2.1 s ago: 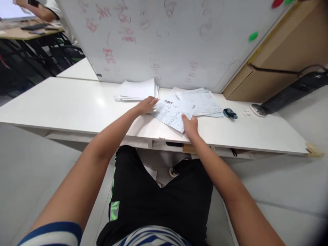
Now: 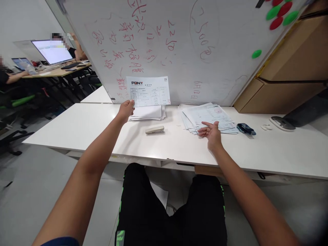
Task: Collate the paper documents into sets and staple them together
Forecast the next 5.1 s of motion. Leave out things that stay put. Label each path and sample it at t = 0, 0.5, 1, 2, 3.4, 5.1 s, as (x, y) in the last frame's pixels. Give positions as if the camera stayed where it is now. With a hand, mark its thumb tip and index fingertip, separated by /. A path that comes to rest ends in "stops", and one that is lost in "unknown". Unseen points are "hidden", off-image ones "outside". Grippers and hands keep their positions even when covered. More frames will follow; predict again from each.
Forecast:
PONY form set with black logo: (148, 91) (147, 109) stops
form set with red stamp: (208, 115) (208, 115) (208, 115) (207, 115) (199, 113) (193, 116)
left hand: (134, 100)/(132, 105) (134, 114)/(132, 117) (168, 135)/(168, 126) (195, 129)/(193, 123) (196, 130)/(193, 122) (193, 117)/(193, 115)
right hand: (218, 120)/(201, 123) (216, 120)/(201, 123) (205, 121)/(206, 117) (202, 123)/(203, 119) (207, 121)/(204, 123) (202, 124)/(196, 118)

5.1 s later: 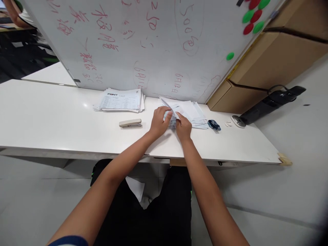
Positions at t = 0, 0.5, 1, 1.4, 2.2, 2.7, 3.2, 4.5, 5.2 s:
form set with red stamp: (171, 112) (138, 168) (146, 176) (157, 132) (156, 146) (156, 132) (154, 136) (154, 141) (149, 126)
left hand: (170, 114)/(170, 112) (121, 171)/(113, 159) (126, 182)/(129, 171) (134, 142)/(135, 133) (129, 150)/(133, 144) (134, 131)/(136, 132) (132, 131)/(129, 135) (137, 137)/(137, 133) (141, 129)/(143, 127)
right hand: (178, 121)/(174, 114) (143, 194)/(138, 182) (164, 177)/(162, 169) (167, 144)/(168, 133) (175, 147)/(176, 143) (175, 132)/(174, 129) (171, 135)/(172, 132) (172, 137)/(172, 132) (160, 130)/(158, 128)

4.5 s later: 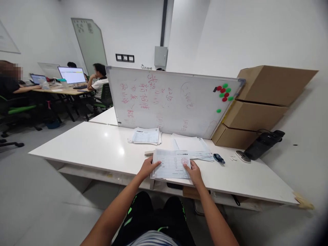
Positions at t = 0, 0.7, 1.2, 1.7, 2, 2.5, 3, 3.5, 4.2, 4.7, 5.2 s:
form set with red stamp: (171, 165) (169, 152) (186, 167) (177, 175) (170, 172) (168, 172) (167, 172) (167, 171) (177, 150) stops
beige stapler: (149, 153) (149, 153) (155, 151) (155, 158) (155, 158) (157, 157) (158, 158) (155, 158) (152, 158) (151, 154) (150, 155)
left hand: (160, 160)/(159, 158) (164, 154)/(164, 153) (160, 152)/(156, 149) (158, 149)/(159, 151) (162, 149)/(162, 147) (162, 149)/(161, 147) (164, 152)/(161, 145) (162, 151)/(155, 144) (152, 160)/(152, 155) (150, 158)/(149, 157) (150, 159)/(148, 157)
right hand: (185, 162)/(185, 159) (176, 156)/(174, 154) (193, 169)/(194, 169) (185, 176)/(185, 174) (179, 173)/(178, 171) (176, 171)/(175, 170) (175, 172)/(175, 170) (175, 171)/(174, 169) (188, 154)/(189, 150) (189, 153)/(188, 150) (190, 151)/(189, 149)

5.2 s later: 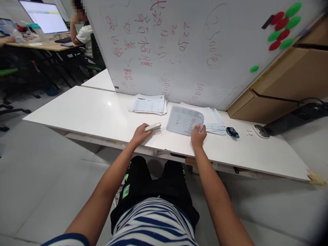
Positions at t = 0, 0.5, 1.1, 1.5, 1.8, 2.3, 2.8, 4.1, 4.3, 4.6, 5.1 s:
form set with red stamp: (184, 121) (155, 101) (149, 103) stops
paper set with blank white back: (209, 116) (209, 116) (209, 116) (209, 116) (209, 116) (210, 116) (205, 115) (200, 115) (198, 115) (199, 115) (181, 120)
beige stapler: (153, 127) (156, 128) (154, 123) (154, 121) (154, 121) (152, 118) (155, 118) stops
left hand: (152, 131)/(151, 129) (155, 132)/(154, 129) (153, 127)/(152, 126) (153, 123)/(151, 123) (152, 122)/(150, 122) (153, 121)/(150, 120) (155, 121)/(150, 112) (154, 122)/(150, 114) (154, 122)/(150, 114) (154, 122)/(150, 114) (161, 125)/(165, 123)
right hand: (200, 124)/(199, 123) (163, 103)/(165, 100) (180, 120)/(183, 114) (189, 123)/(192, 121) (189, 122)/(197, 120) (200, 122)/(203, 119) (195, 121)/(206, 120) (193, 122)/(199, 120) (194, 121)/(198, 120) (198, 122)/(199, 120) (184, 129)/(183, 127)

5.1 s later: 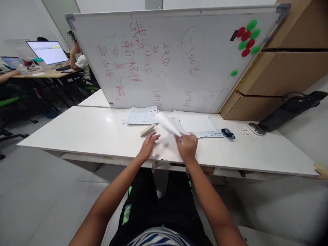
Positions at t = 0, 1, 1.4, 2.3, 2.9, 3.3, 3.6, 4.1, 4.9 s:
paper set with blank white back: (171, 127) (161, 160) (162, 158) (164, 146) stops
white sheet with printed table: (197, 124) (197, 124) (197, 124) (197, 124) (197, 124) (197, 124) (198, 127) (198, 128) (201, 139)
left hand: (153, 134)/(158, 132) (146, 162)/(148, 167) (148, 156)/(150, 157) (151, 145)/(151, 141) (147, 142)/(147, 140) stops
right hand: (176, 136)/(177, 134) (174, 163)/(172, 156) (177, 164)/(176, 156) (187, 133)/(186, 130) (184, 133)/(185, 131) (188, 131)/(187, 131) (190, 133)/(188, 129) (188, 132)/(186, 134) (182, 126)/(186, 131)

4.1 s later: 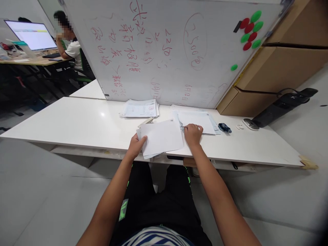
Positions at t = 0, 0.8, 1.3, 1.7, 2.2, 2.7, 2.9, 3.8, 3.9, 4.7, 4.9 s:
paper set with blank white back: (160, 138) (161, 138) (162, 139) (162, 138) (161, 141) (151, 141) (148, 142) (166, 148) (167, 150) (164, 131) (166, 135)
white sheet with printed table: (197, 122) (200, 133) (196, 124) (203, 113) (221, 84) (179, 142) (171, 144) (170, 151) (170, 153) (163, 135) (165, 138)
left hand: (146, 136)/(145, 133) (147, 136)/(146, 133) (146, 137)/(147, 132) (146, 136)/(147, 131) (148, 136)/(147, 132) (151, 137)/(149, 136) (150, 136)/(149, 135) (153, 141)/(151, 140) (153, 144)/(152, 143) (153, 135)/(153, 130) (154, 136)/(155, 131)
right hand: (187, 127)/(185, 129) (181, 121)/(185, 126) (181, 119)/(186, 126) unknown

